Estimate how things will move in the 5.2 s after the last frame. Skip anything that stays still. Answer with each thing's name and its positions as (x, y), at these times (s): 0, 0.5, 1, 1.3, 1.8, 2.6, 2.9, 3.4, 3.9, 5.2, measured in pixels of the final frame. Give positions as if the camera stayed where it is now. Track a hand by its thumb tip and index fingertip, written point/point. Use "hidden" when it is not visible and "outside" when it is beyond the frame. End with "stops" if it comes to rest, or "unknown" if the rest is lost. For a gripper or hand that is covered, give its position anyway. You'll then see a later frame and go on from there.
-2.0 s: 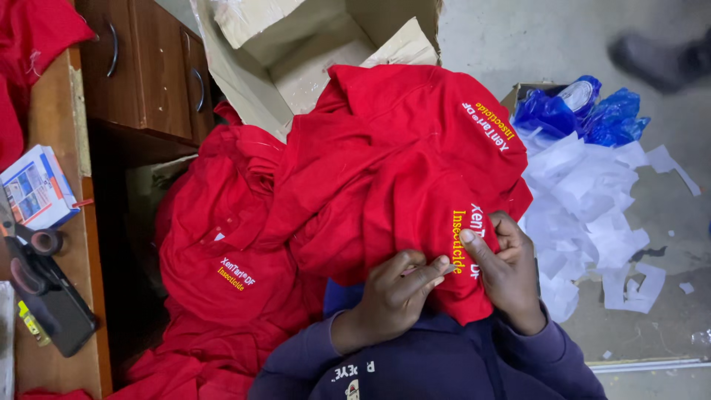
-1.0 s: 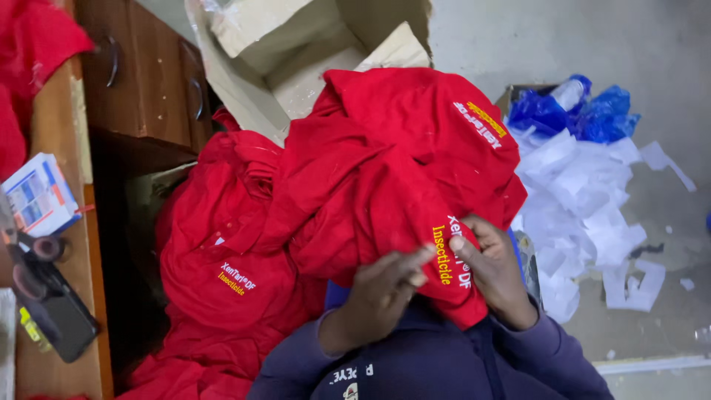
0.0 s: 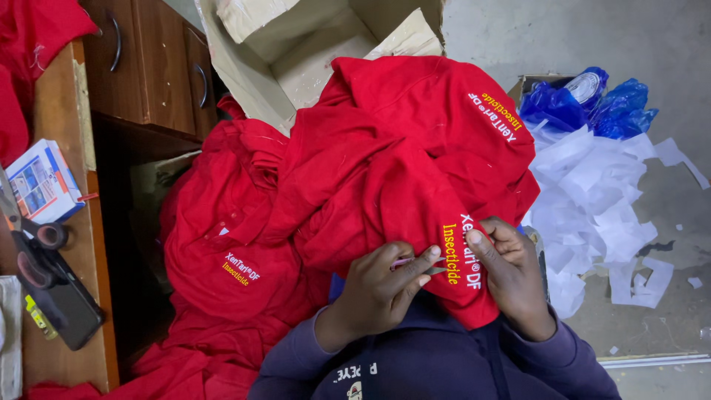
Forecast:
small thread snips: (422, 266) (427, 270) (428, 271) (428, 272) (428, 273) (433, 266) (434, 267) (427, 269) (432, 269) (436, 270)
left hand: (426, 277)/(436, 250) (426, 282)/(436, 256) (427, 282)/(439, 256) (429, 283)/(441, 256) (430, 284)/(443, 263) (422, 273)/(439, 257) (421, 271)/(440, 261) (430, 282)/(435, 256) (436, 280)/(441, 253) (440, 273)/(442, 256)
right hand: (471, 233)/(463, 241) (453, 252)/(468, 250) (453, 251)/(470, 254) (452, 251)/(470, 254) (451, 255)/(469, 259) (454, 252)/(474, 259) (455, 250)/(469, 257) (464, 245)/(462, 249) (464, 244)/(466, 250) (463, 243)/(468, 255)

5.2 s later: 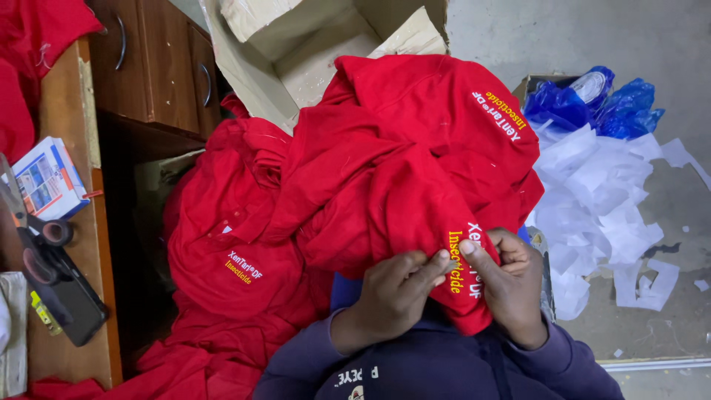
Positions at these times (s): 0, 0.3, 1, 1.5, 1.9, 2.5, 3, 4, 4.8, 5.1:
small thread snips: (438, 270) hidden hidden hidden hidden (410, 206) (365, 229) (330, 232) (393, 211) (393, 212)
red polo shirt with logo: (401, 211) (384, 222) (372, 208) (398, 199) (353, 217) (450, 204) (450, 204) (450, 204) hidden hidden
red polo shirt with logo: (232, 231) (232, 231) (232, 231) (232, 231) (229, 234) (321, 213) (361, 213) (348, 222) (357, 203) (360, 204)
left hand: (442, 273)/(444, 256) (457, 382)/(483, 363) (282, 197)/(273, 173) (305, 202)/(307, 198) (216, 236)/(212, 229) (433, 209)/(463, 140) (387, 235)/(375, 201) (349, 222)/(333, 197) (399, 219)/(394, 196) (396, 219)/(393, 200)
right hand: (465, 243)/(470, 255) (476, 233)/(461, 233) (385, 203)/(400, 151) (408, 199)/(417, 154) (410, 201)/(403, 185) (436, 247)/(412, 226) (466, 213)/(452, 198) (358, 259)/(349, 243) (431, 202)/(429, 166) (434, 205)/(432, 168)

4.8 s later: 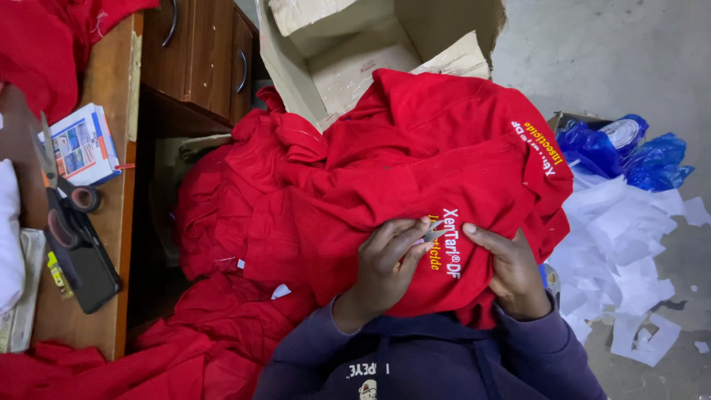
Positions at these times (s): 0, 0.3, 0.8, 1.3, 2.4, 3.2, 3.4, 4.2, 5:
small thread snips: (428, 234) (428, 236) (431, 233) (432, 231) (438, 248) (446, 253) (446, 251) (447, 252) (449, 258)
left hand: (431, 243)/(431, 220) (429, 243)/(430, 224) (434, 238)/(433, 220) (432, 235)/(432, 224) (439, 259)/(438, 239) (444, 266)/(441, 242) (444, 264)/(443, 239) (444, 265)/(443, 240) (448, 265)/(447, 244)

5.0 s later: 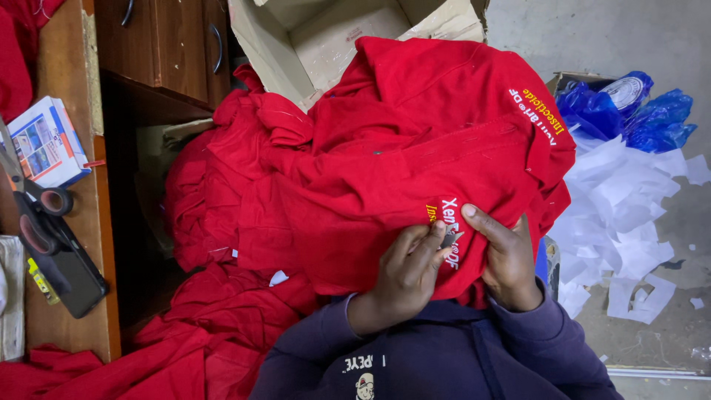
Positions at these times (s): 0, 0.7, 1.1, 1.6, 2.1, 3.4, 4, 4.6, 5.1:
small thread snips: (446, 241) (440, 229) (442, 237) (442, 237) (443, 235) (442, 258) (448, 259) (441, 254) (441, 252)
left hand: (445, 249)/(442, 227) (437, 236)/(442, 221) (436, 244)/(442, 226) (431, 243)/(444, 226) (434, 241)/(445, 230) (440, 265)/(444, 245) (450, 267)/(450, 247) (438, 260)/(439, 246) (437, 257)/(442, 247)
right hand: (467, 199)/(472, 177) (466, 200)/(470, 177) (471, 201)/(474, 178) (469, 203)/(471, 179) (466, 204)/(469, 177) (478, 195)/(476, 177) (483, 196)/(475, 187) (482, 202)/(469, 192) (486, 203)/(471, 191)

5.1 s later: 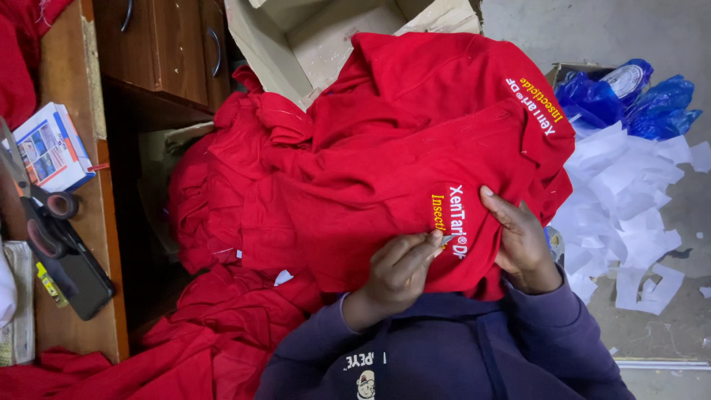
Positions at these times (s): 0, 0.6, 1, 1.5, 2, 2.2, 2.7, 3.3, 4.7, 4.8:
small thread snips: (442, 242) (443, 249) (444, 247) (450, 243) (438, 234) (438, 223) (446, 251) (449, 241) (430, 239) (429, 239)
left hand: (438, 248)/(443, 237) (438, 255)/(445, 242) (433, 249)/(444, 240) (434, 247)/(450, 239) (436, 242)/(440, 222) (440, 231)/(442, 210) (446, 260)/(449, 240) (444, 247)/(448, 237) (434, 245)/(436, 227) (433, 246)/(435, 227)
right hand: (486, 193)/(470, 182) (483, 195)/(468, 189) (482, 193)/(468, 190) (482, 189)/(468, 185) (492, 194)/(467, 177) (457, 259)/(451, 200) (466, 233)/(469, 197) (470, 221)/(468, 198) (458, 220)/(466, 178) (460, 220)/(467, 180)

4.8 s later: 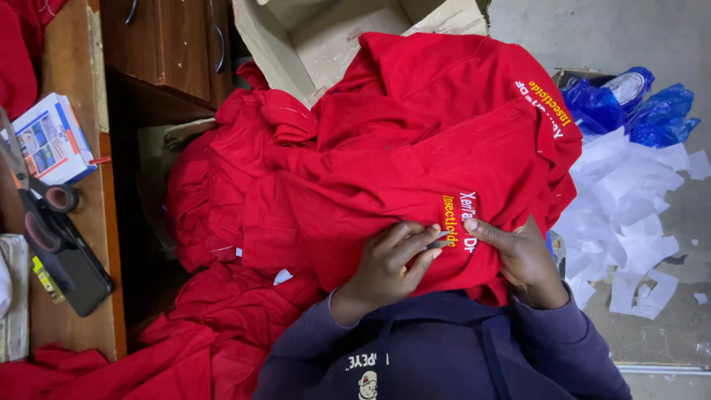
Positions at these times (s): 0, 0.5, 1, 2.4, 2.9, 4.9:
right hand: (465, 224)/(472, 184) (466, 225)/(471, 186) (464, 225)/(467, 188) (479, 229)/(479, 199) (484, 232)/(482, 206) unknown

